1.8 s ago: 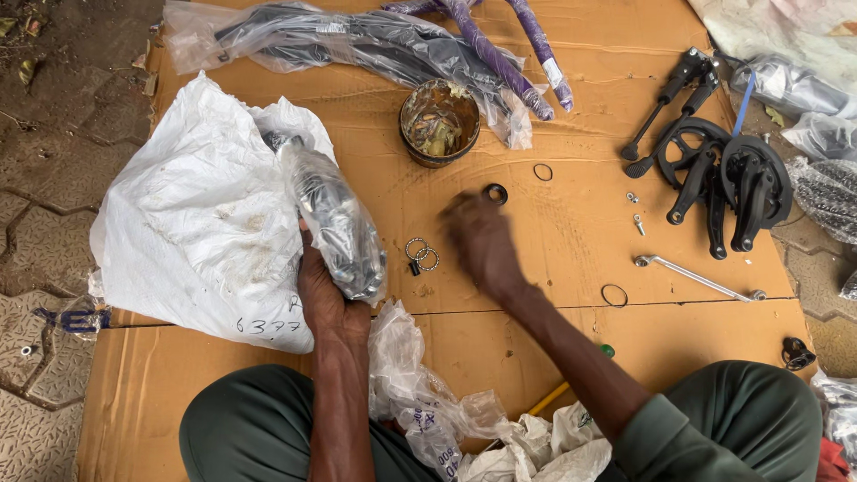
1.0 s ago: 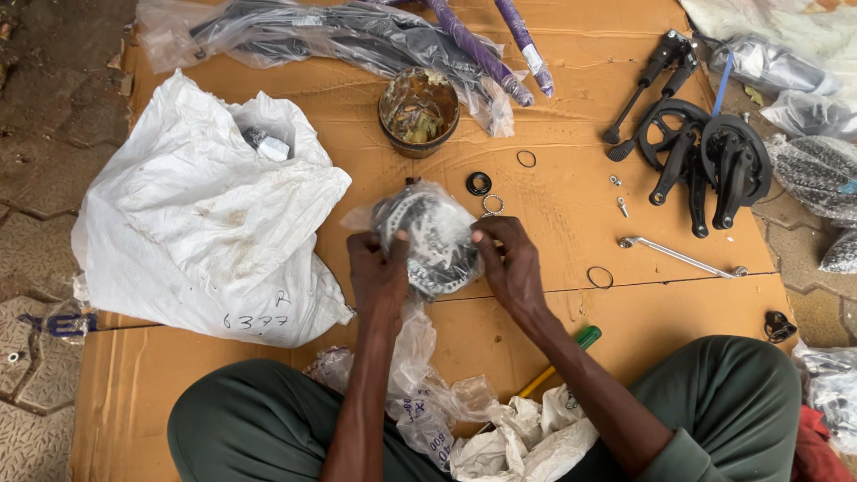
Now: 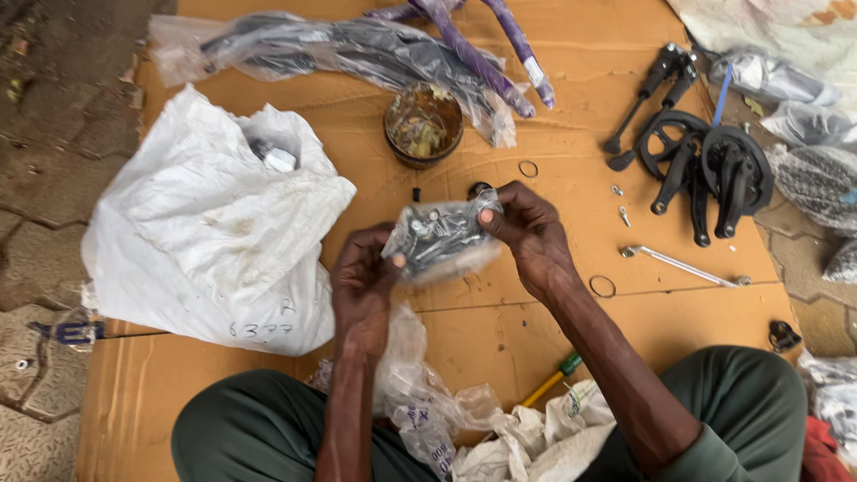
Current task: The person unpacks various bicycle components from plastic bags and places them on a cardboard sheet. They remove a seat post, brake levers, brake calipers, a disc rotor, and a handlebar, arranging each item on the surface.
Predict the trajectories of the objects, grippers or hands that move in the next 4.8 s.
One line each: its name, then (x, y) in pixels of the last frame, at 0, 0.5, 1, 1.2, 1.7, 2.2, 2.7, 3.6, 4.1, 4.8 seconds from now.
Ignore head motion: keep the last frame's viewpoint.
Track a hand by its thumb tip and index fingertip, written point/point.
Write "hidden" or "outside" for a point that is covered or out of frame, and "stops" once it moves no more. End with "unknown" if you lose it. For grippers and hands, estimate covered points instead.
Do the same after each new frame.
clear bag of brake parts with disc rotor: (442, 241) (434, 249) (431, 262) (434, 261) (442, 272) (443, 277) (443, 288) (453, 294) (441, 293) (453, 301)
left hand: (405, 260)/(396, 242) (409, 261)/(388, 259) (395, 233)/(387, 237) (394, 227)/(390, 228) (389, 222)/(392, 235) (396, 221)/(397, 234) stops
right hand: (479, 216)/(483, 212) (507, 275)/(498, 269) (424, 239)/(415, 222) (426, 241)/(412, 215) (448, 241)/(424, 222) (426, 250)/(425, 232) (442, 248)/(438, 245) (438, 257)/(442, 256) (432, 264)/(429, 246) (434, 273)/(438, 268)

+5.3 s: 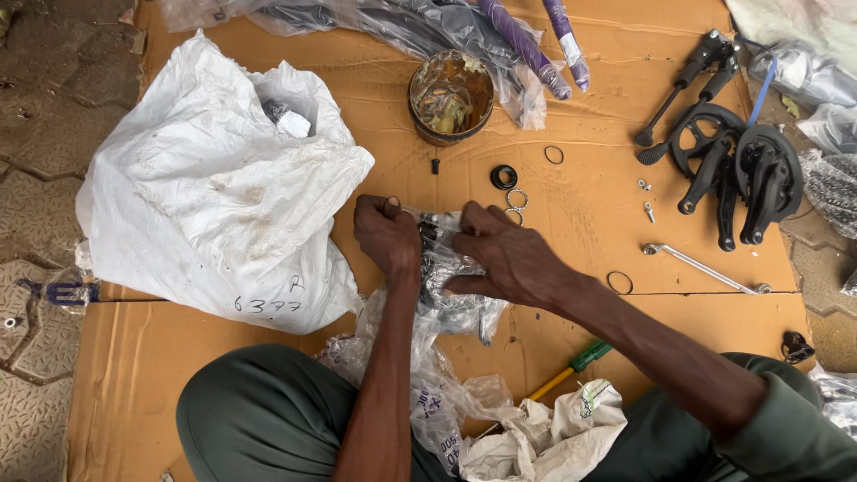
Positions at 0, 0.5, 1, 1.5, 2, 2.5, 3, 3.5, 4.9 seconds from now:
clear bag of brake parts with disc rotor: (455, 278) (467, 275) (456, 267) (438, 260) (451, 266) (456, 278) (472, 279) stops
small clear plastic bag: hidden hidden hidden hidden hidden hidden hidden (487, 187) (519, 273)
left hand: (391, 198)/(390, 209) (411, 194)/(400, 194) (429, 210)/(439, 203) (396, 181)/(389, 209) (430, 189)/(434, 184) (465, 196)/(457, 202) (481, 218)/(485, 212) (490, 236)/(472, 235) (453, 182)/(449, 178)
right hand: (447, 292)/(467, 256) (493, 277)/(497, 255) (461, 250)/(461, 237) (454, 264)/(469, 257) (464, 247)/(466, 223) (463, 267)/(465, 258) (494, 225)/(500, 229) (514, 172)/(518, 153) (522, 232)/(509, 219)

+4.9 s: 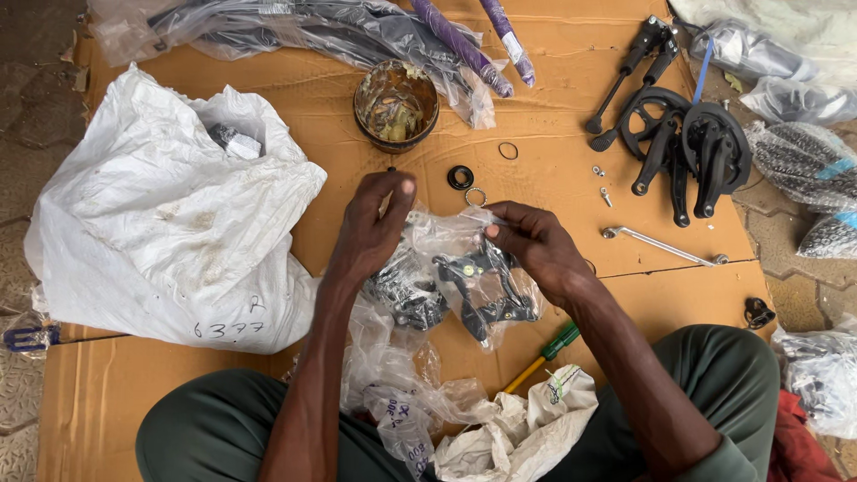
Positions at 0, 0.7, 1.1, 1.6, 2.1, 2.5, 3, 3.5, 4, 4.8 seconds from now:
black brake lever: (493, 305) (481, 233) (451, 238) (460, 206) (446, 199) (490, 258) (570, 289) (540, 259) (439, 287) (494, 287)
black brake lever: (462, 272) (435, 219) (431, 212) (405, 201) (383, 193) (434, 208) (531, 239) (506, 209) (451, 220) (406, 196)
small clear plastic bag: (479, 270) (456, 220) (463, 195) (528, 289) (476, 321) (481, 283) stops
left hand: (412, 188)/(411, 184) (415, 207)/(415, 209) (399, 200)/(421, 193) (379, 188)/(404, 192) (354, 176)/(386, 181) (393, 176)/(429, 199) (367, 158)/(406, 209) (479, 198)/(464, 186) (438, 199)/(468, 195) (429, 189)/(426, 170)
right hand: (486, 229)/(474, 218) (516, 241)/(509, 208) (529, 196)/(523, 175) (591, 298)/(576, 286) (506, 297)/(516, 244) (488, 228)/(492, 209) (576, 260)/(579, 250) (515, 278)/(539, 245) (448, 305)/(450, 281) (495, 301)/(515, 275)

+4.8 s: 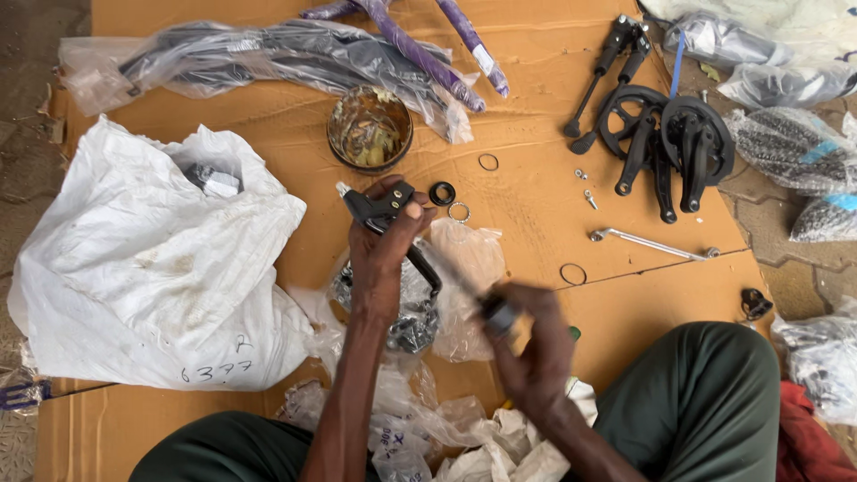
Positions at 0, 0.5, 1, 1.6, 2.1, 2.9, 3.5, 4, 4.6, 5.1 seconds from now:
clear bag of brake parts with disc rotor: (399, 305) (399, 305) (399, 305) (403, 306) (403, 291) (455, 318) (694, 249) (787, 224) (775, 219) (775, 219)
second clear bag of brake parts with disc rotor: (818, 366) (818, 366) (818, 366) (818, 366) (818, 366) (818, 366) (818, 366) (818, 366) (817, 354) (826, 348)
black brake lever: (482, 303) (516, 209) stops
black brake lever: (388, 218) (456, 227) (530, 194) (540, 183) stops
small clear plastic bag: (467, 288) (467, 288) (474, 293) (567, 345) (404, 396) hidden hidden hidden hidden hidden
crumpled clear plastic bag with blue print: (391, 422) (391, 422) (391, 422) (391, 422) (381, 438) (377, 419) stops
left hand: (410, 209)/(407, 189) (476, 233)/(461, 202) (453, 306)/(468, 265) (382, 263)/(369, 249) (381, 254)/(344, 258) (444, 289)/(431, 255) (352, 224)/(356, 218) (378, 238)/(380, 236) (354, 233)/(356, 232) (321, 242)/(300, 245)
right hand: (486, 316)/(502, 289) (527, 244)/(521, 221) (515, 205)/(536, 181) (573, 327)/(585, 314) (351, 404)/(354, 399) (431, 310)/(453, 232) (729, 248)/(755, 235) (800, 239)/(791, 246) (779, 361)/(821, 314) (806, 361)/(837, 376)

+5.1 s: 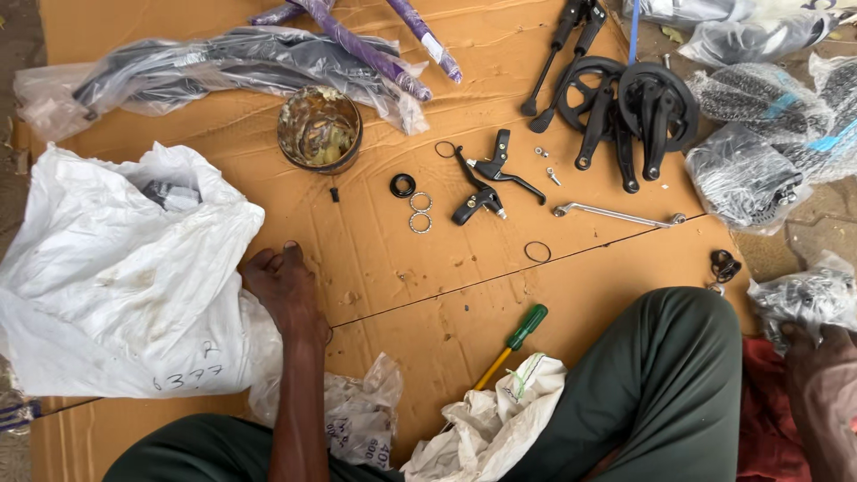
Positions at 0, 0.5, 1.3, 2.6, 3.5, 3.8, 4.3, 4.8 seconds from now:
second clear bag of brake parts with disc rotor: (806, 303) (831, 284) (333, 270) (346, 272) (355, 270) (356, 270) (347, 279) (356, 280)
left hand: (296, 245)/(277, 249) (286, 250)/(267, 250) (289, 227)/(286, 225) (340, 233)/(338, 228) (327, 229)/(320, 233) (303, 225)/(296, 226) (350, 252)/(344, 222) (317, 226)/(310, 237)
right hand: (788, 318)/(820, 329) (739, 362)/(744, 370) (405, 301)/(394, 295) (380, 238)/(369, 226) (372, 256)/(350, 238) (392, 292)/(377, 276) (359, 262)/(364, 235) (404, 237)/(395, 214)

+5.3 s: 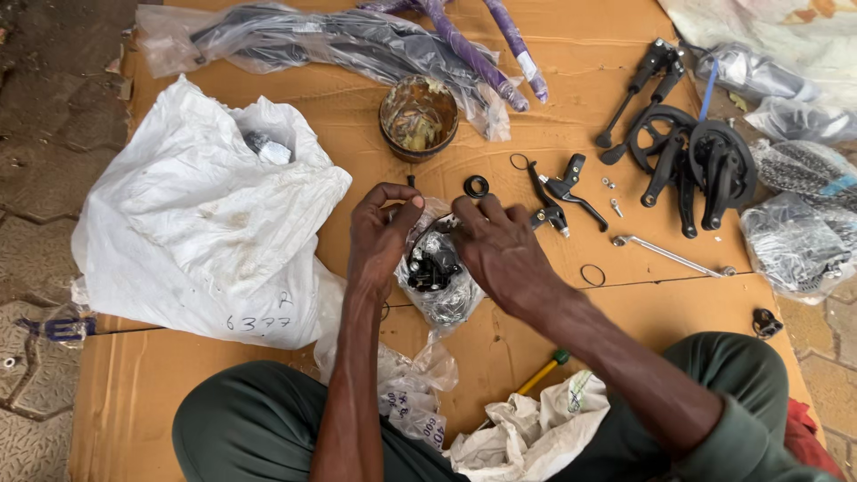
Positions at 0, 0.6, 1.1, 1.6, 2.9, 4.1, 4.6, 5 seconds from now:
second clear bag of brake parts with disc rotor: (439, 268) (464, 270) (469, 276) (472, 289) (467, 275) (457, 287) (454, 295) (439, 290)
clear bag of black brake levers: hidden hidden hidden hidden (514, 246) (509, 228) (528, 196) (522, 207)
left hand: (421, 202)/(418, 200) (450, 217)/(466, 205) (476, 239)/(466, 241) (476, 227)/(474, 235) (465, 226)/(460, 238) (432, 211)/(423, 246) (463, 244)/(460, 241) (436, 239)/(427, 228)
right hand: (467, 252)/(461, 243) (479, 220)/(489, 219) (505, 222)/(511, 226) (506, 297)/(542, 280) (529, 233)/(520, 242) (493, 240)/(499, 233) (534, 177)/(537, 177) (540, 186)/(541, 195)

